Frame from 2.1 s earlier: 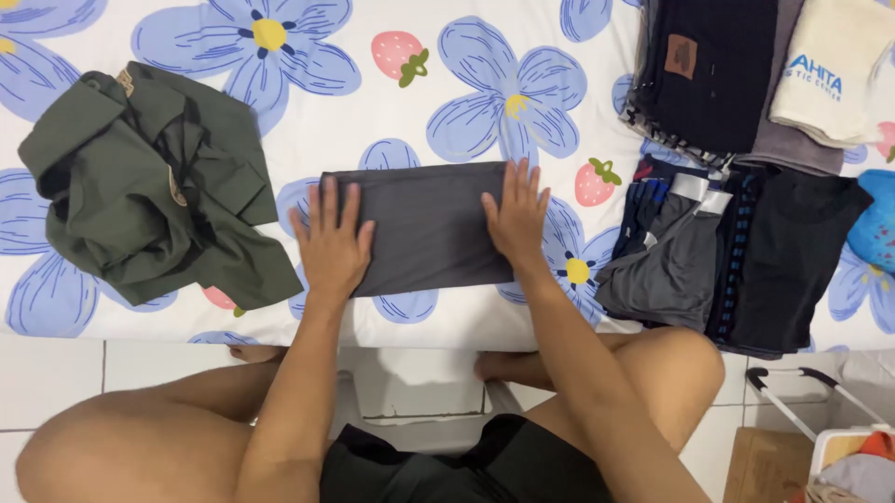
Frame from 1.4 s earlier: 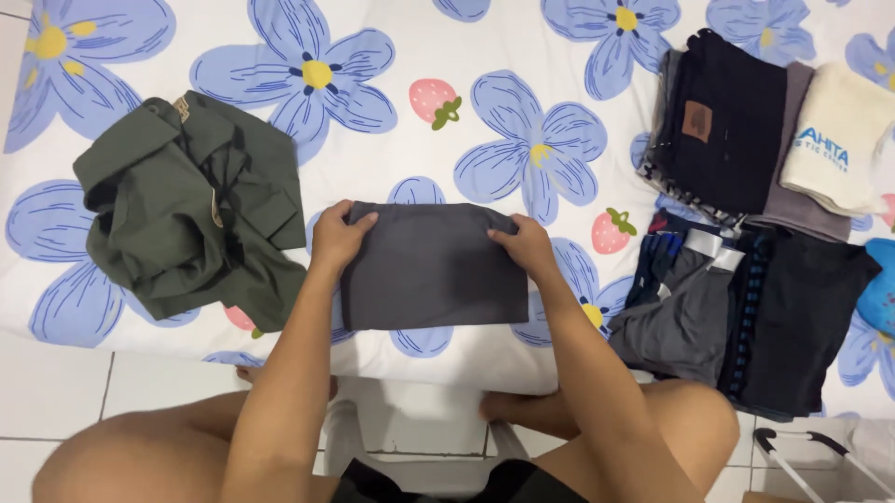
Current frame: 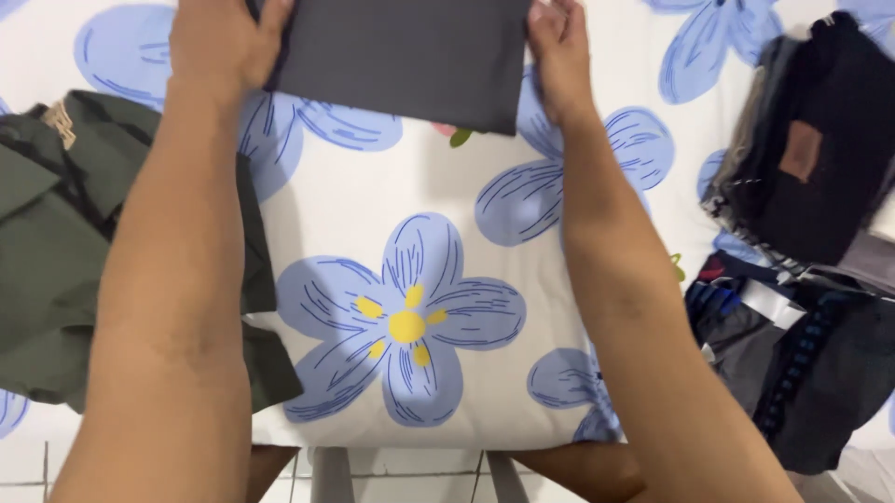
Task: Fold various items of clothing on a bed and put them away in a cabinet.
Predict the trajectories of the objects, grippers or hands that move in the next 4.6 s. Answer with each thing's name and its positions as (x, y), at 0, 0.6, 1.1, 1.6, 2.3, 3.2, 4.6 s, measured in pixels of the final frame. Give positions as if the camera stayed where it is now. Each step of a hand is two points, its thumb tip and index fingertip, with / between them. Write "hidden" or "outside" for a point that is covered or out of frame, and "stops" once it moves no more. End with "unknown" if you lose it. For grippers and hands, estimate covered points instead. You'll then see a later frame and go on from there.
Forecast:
folded dark gray garment: (399, 42) (410, 75) stops
olive green button-up shirt: (91, 251) (143, 260) outside outside hidden (404, 283) (405, 360)
left hand: outside (114, 211)/outside unknown
right hand: (541, 17)/(551, 2) (490, 249)/(527, 205) (442, 399)/(477, 320) (653, 341)/(664, 321) unknown

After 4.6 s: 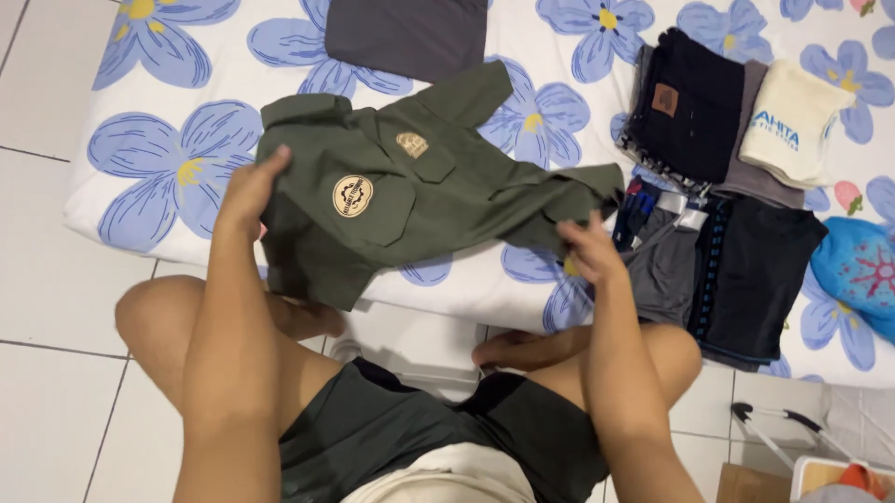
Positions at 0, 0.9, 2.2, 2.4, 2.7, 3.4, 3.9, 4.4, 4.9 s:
olive green button-up shirt: (413, 189) (490, 16) (414, 172) (411, 178) (406, 169) (398, 162) (402, 169) (407, 170) (410, 169)
left hand: (284, 157)/(284, 164) outside (355, 244)/(354, 226) (360, 253)/(361, 234) (347, 232)/(349, 222) (349, 224)/(345, 209) (350, 230)/(347, 215) (348, 226)/(349, 207) (372, 235)/(369, 213)
right hand: (564, 227)/(566, 199) (738, 9)/outside (479, 211)/(480, 204) (402, 190)/(404, 185) (377, 175)/(380, 167) (395, 267)/(394, 274) (380, 148)/(381, 140) (392, 182)/(395, 166) (422, 290)/(420, 288)

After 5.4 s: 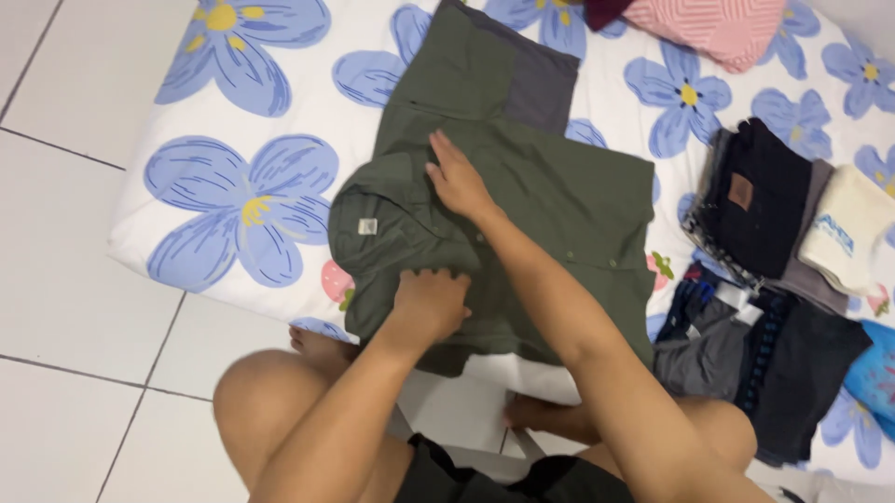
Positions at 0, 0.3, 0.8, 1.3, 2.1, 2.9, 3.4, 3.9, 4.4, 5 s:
olive green button-up shirt: (492, 240) (491, 229) (494, 225) (491, 235) (488, 249) (489, 244) (492, 248) (487, 247) (479, 247) (481, 255)
left hand: (466, 314)/(459, 286) (453, 303)/(445, 279) (457, 293)/(449, 271) (429, 283)/(421, 261) (351, 280)/(337, 265) (395, 286)/(381, 262) (380, 293)/(370, 266) (368, 285)/(360, 258) (337, 272)/(330, 267) (407, 281)/(400, 254)
right hand: (429, 167)/(432, 139) (390, 164)/(402, 135) (411, 110)/(414, 110) (454, 359)/(453, 365) (616, 325)/(615, 317) (631, 282)/(636, 272) (625, 287)/(629, 276) (592, 292)/(611, 266) (412, 327)/(422, 283) (597, 311)/(626, 294)

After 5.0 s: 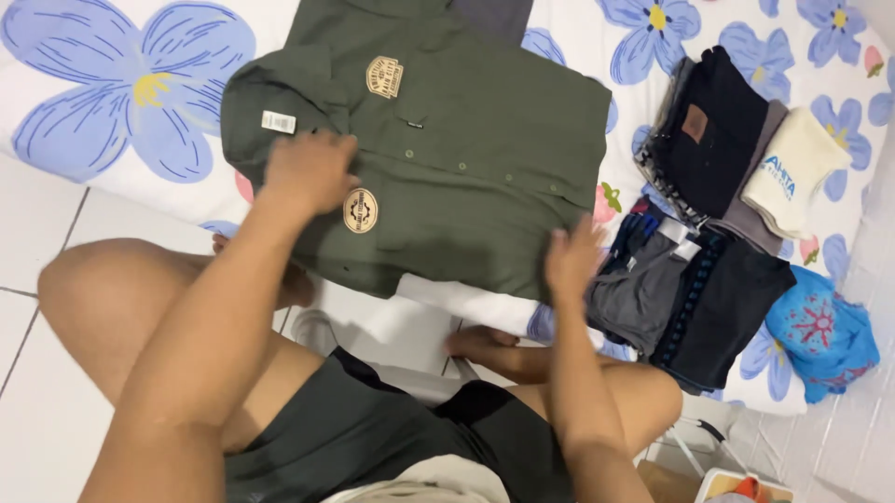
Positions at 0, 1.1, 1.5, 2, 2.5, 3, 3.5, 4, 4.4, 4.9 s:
left hand: (342, 178)/(335, 148) (370, 254)/(368, 232) (365, 255)/(365, 231) (365, 243)/(366, 218) (369, 242)/(364, 221) (364, 240)/(360, 214) (358, 248)/(364, 212) (353, 264)/(369, 215) (357, 255)/(368, 215) (365, 246)/(365, 220)
right hand: (546, 231)/(576, 214) (388, 251)/(390, 214) (571, 229)/(584, 215) (610, 246)/(630, 239) (594, 280)/(633, 251) (512, 243)/(526, 215) (562, 205)/(594, 193) (553, 221)/(579, 205) (498, 213)/(517, 186) (531, 242)/(538, 237)

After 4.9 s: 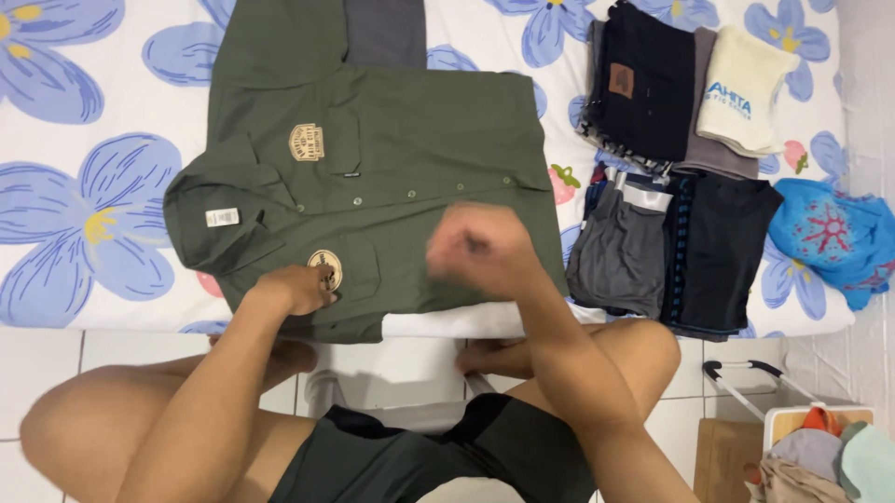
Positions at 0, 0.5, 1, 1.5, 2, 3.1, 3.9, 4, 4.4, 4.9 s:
olive green button-up shirt: (371, 196) (372, 201) (372, 194) (383, 195) (384, 203) (393, 198) (394, 178) (390, 159) (447, 206) (451, 260)
left hand: (333, 300)/(330, 275) (332, 301)/(329, 277) (330, 296)/(328, 276) (282, 285)/(260, 284) (262, 270)/(255, 266) (292, 278)/(272, 250) (154, 175)/(177, 169) (26, 118)/(53, 103) unknown
right hand: (442, 264)/(450, 257) (398, 326)/(392, 310) (368, 271)/(361, 234) (525, 229)/(567, 208) (542, 243)/(549, 232) (531, 265)/(574, 253) (639, 151)/(642, 145) (698, 123)/(703, 112) outside (812, 131)/(791, 108)

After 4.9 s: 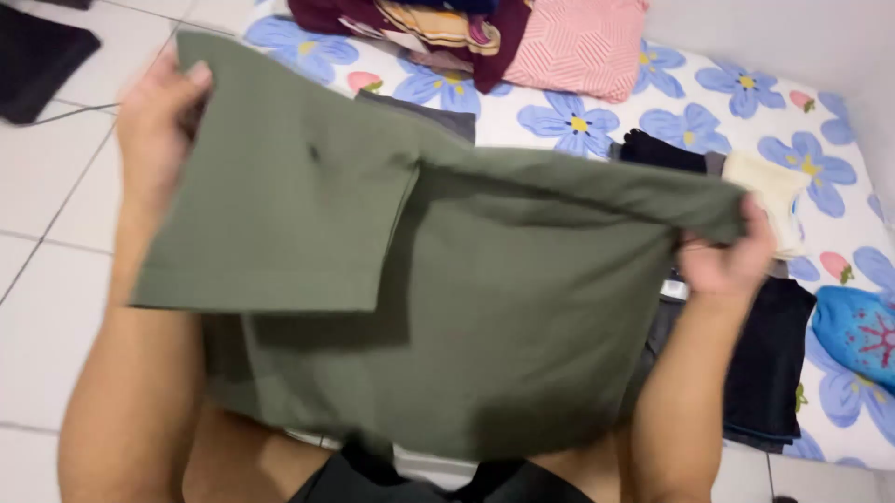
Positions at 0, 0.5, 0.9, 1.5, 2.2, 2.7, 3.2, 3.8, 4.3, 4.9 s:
olive green button-up shirt: (447, 272) (427, 252) (420, 248) (419, 259) (421, 247) (416, 227) (423, 227) (420, 228) (415, 261) (422, 255)
left hand: (205, 86)/(209, 96) (336, 191)/(306, 169) (306, 261)/(284, 276) (288, 321)/(282, 337) (297, 291)/(304, 291) (316, 288)/(309, 296) (300, 266)/(277, 256) (287, 288)/(280, 298) (283, 318)/(258, 306) (312, 271)/(294, 251)
right hand: (749, 201)/(728, 184) (572, 222)/(575, 224) (547, 296)/(565, 307) (562, 324)/(574, 325) (579, 290)/(580, 289) (552, 272)/(568, 256) (549, 266)/(573, 239) (564, 282)/(574, 281) (570, 326)/(580, 318) (544, 275)/(548, 258)

